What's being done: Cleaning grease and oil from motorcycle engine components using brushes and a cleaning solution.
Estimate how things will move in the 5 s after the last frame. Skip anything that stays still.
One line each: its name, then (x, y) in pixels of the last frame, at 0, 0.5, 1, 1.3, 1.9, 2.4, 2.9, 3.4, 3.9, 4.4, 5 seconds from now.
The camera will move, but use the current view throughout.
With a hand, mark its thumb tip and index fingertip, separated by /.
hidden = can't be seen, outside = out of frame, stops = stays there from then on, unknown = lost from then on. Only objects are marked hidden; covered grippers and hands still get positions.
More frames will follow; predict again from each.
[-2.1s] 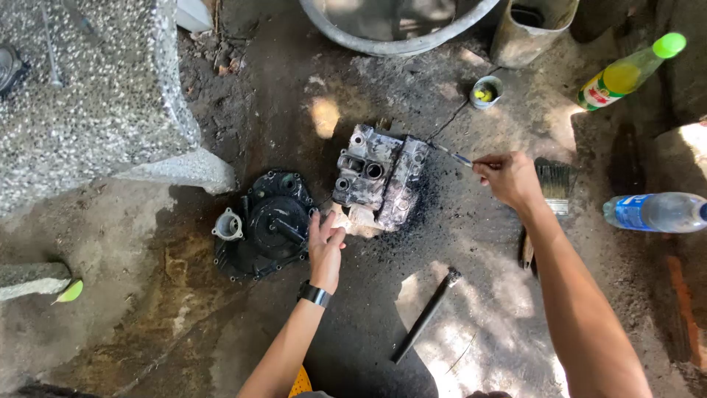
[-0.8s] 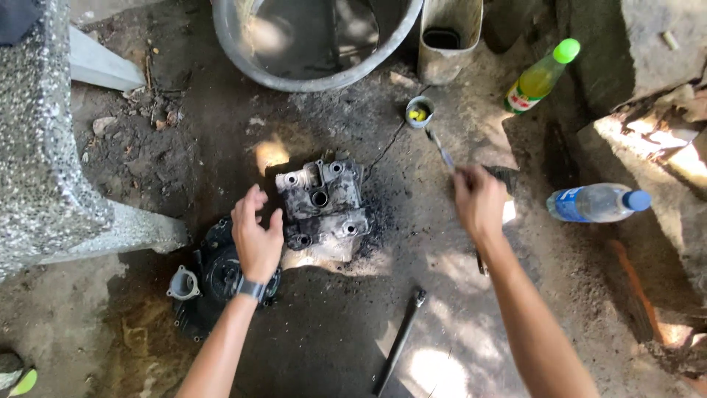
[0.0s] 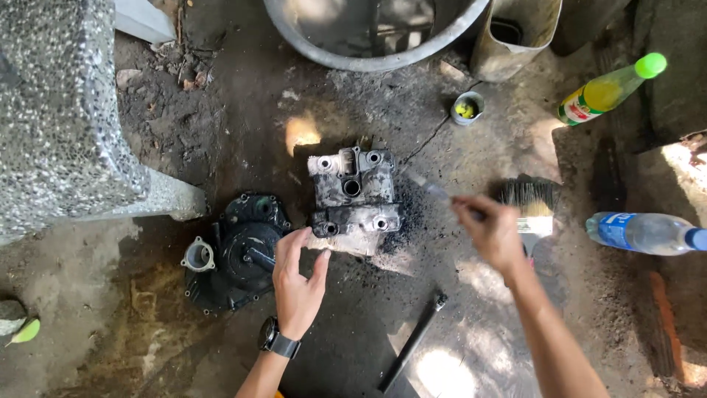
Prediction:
toothbrush: (436, 190) (418, 192) (398, 195) (407, 187) (383, 178) (384, 179) (392, 203) (379, 202) (411, 213) (486, 125) (478, 124)
left hand: (325, 252)/(307, 228) (330, 260)/(314, 235) (331, 261)/(316, 237) (331, 259)/(316, 236) (332, 262)/(317, 239) (332, 262)/(317, 239) (334, 263)/(320, 239) (335, 262)/(321, 240) (335, 260)/(322, 239) (333, 264)/(322, 242) (332, 257)/(324, 237)
right hand: (457, 209)/(455, 200) (439, 198)/(434, 191) (424, 197)/(419, 194) (421, 184)/(419, 185) (408, 176)/(402, 175) (405, 176)/(404, 175) (410, 208)/(411, 218) (392, 218)/(401, 223) (416, 217)/(414, 213) (491, 136)/(496, 136) (485, 139)/(489, 137)

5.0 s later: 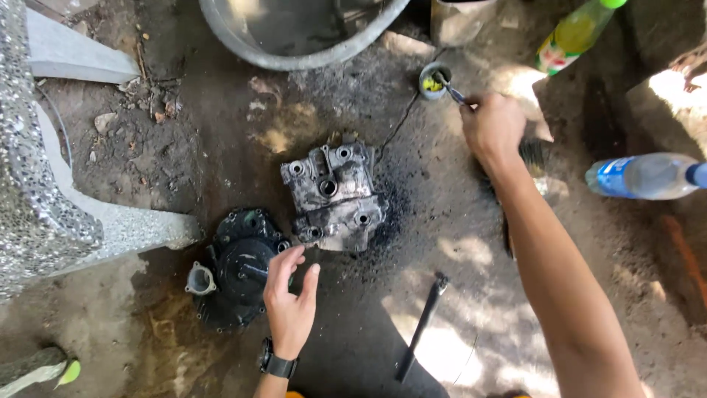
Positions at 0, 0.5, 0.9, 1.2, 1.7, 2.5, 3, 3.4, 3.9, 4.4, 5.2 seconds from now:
toothbrush: (454, 94) (392, 223) (383, 227) (370, 227) (396, 233) (390, 221) (386, 190) (391, 178) (380, 167) (449, 86) (386, 171)
left hand: (313, 267)/(302, 248) (322, 276)/(312, 254) (328, 290)/(318, 266) (329, 289)/(320, 267) (321, 290)/(312, 268) (324, 286)/(317, 260) (358, 294)/(342, 256) (364, 276)/(346, 239) (370, 275)/(355, 242) (363, 275)/(346, 239) (367, 272)/(347, 238)
right hand: (464, 109)/(470, 105) (407, 242)/(408, 233) (397, 252)/(398, 242) (383, 249)/(381, 244) (408, 259)/(409, 250) (401, 246)/(400, 237) (397, 206)/(395, 200) (403, 196)/(398, 189) (391, 184)/(388, 178) (467, 87)/(464, 100) (401, 190)/(400, 183)

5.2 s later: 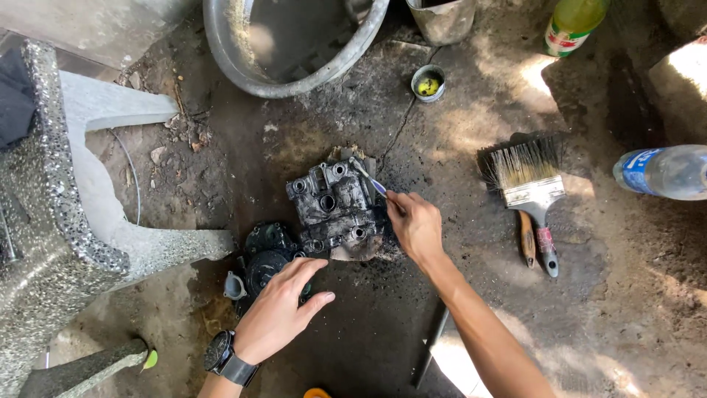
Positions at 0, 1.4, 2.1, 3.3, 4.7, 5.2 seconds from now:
toothbrush: (376, 185) (380, 210) (389, 221) (401, 241) (383, 243) (386, 249)
left hand: (333, 294)/(324, 259) (332, 292)/(324, 260) (332, 293)/(327, 259) (312, 290)/(307, 258) (326, 303)/(319, 265) (322, 311)/(317, 270)
right hand: (392, 203)/(391, 195) (393, 225)/(393, 218) (406, 243)/(405, 236) (417, 262)/(419, 254) (391, 268)/(393, 266) (393, 272)/(392, 269)

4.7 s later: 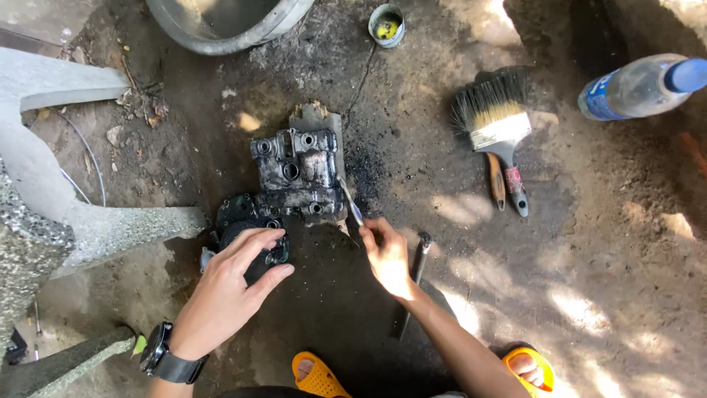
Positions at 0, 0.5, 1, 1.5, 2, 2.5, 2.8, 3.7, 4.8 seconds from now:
toothbrush: (355, 210) (358, 215) (354, 200) (361, 202) (357, 204) (355, 179) (355, 174) (352, 188) (366, 204)
left hand: (288, 270)/(279, 233) (285, 277)/(277, 238) (289, 276)/(281, 235) (286, 280)/(279, 237) (286, 281)/(280, 236) (284, 281)/(279, 239) (277, 279)/(271, 240) (283, 266)/(283, 249) (279, 270)/(273, 251)
right hand: (365, 233)/(366, 232) (367, 237)/(366, 235) (369, 203)/(368, 209) (384, 213)/(382, 213) (372, 218)/(371, 216) (366, 194)/(365, 191) (361, 191)/(361, 190) (370, 195)/(371, 188) (388, 212)/(389, 203)

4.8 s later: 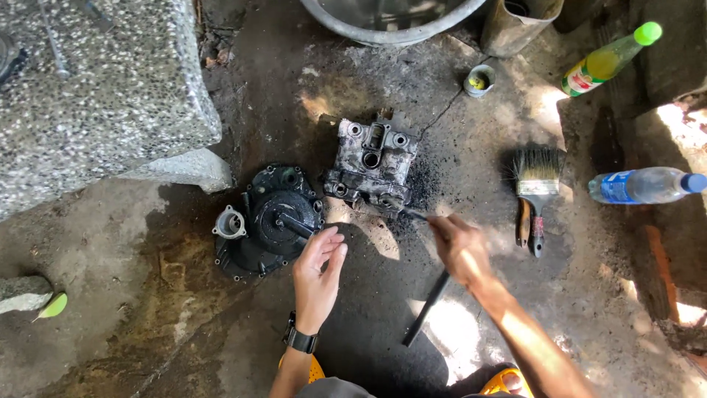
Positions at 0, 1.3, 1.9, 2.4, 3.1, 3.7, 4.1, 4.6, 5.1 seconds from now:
toothbrush: (413, 213) (415, 219) (398, 209) (383, 190) (345, 182) (375, 171) (392, 140) (361, 138) (374, 135)
left hand: (342, 247)/(336, 228) (343, 251)/(338, 233) (346, 244)/(341, 228) (349, 252)/(345, 238) (346, 255)/(342, 240) (353, 255)/(351, 247) (350, 257)/(344, 240) (340, 256)/(333, 240) (346, 262)/(338, 247)
right hand: (437, 225)/(435, 218) (436, 234)/(426, 222) (425, 213)/(417, 208) (406, 201)/(404, 195) (364, 182)/(369, 183) (384, 159)/(376, 157) (399, 146)/(396, 143) (366, 138)/(368, 135) (354, 152)/(361, 148)

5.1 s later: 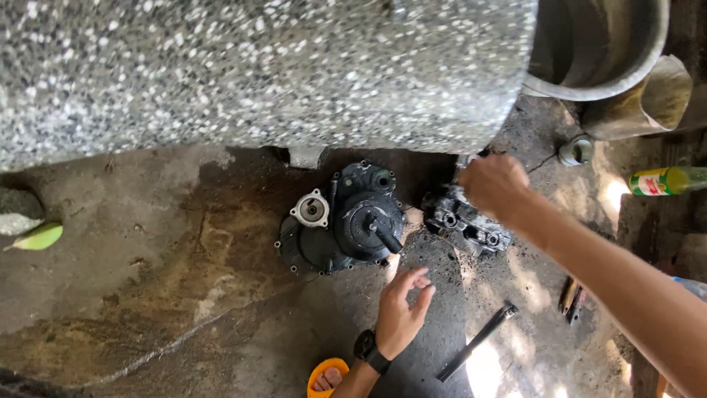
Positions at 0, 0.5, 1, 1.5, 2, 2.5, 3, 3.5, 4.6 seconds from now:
toothbrush: (498, 179) (511, 181) (502, 197) (494, 211) (503, 197) (507, 222) (528, 205) (528, 203) (507, 219)
left hand: (432, 288)/(427, 270) (439, 296)/(434, 275) (447, 300)/(443, 280) (442, 294)/(440, 277) (445, 294)/(442, 278) (444, 291)/(440, 274) (442, 292)/(439, 275) (445, 290)/(441, 274) (451, 276)/(452, 263)
right hand: (471, 186)/(476, 184) (526, 187)/(518, 183) (510, 184)/(506, 180) (511, 215)/(500, 219) (520, 206)/(514, 205) (530, 235)/(521, 229) (543, 221)/(534, 218) (537, 216)/(533, 217) (510, 234)/(509, 231)

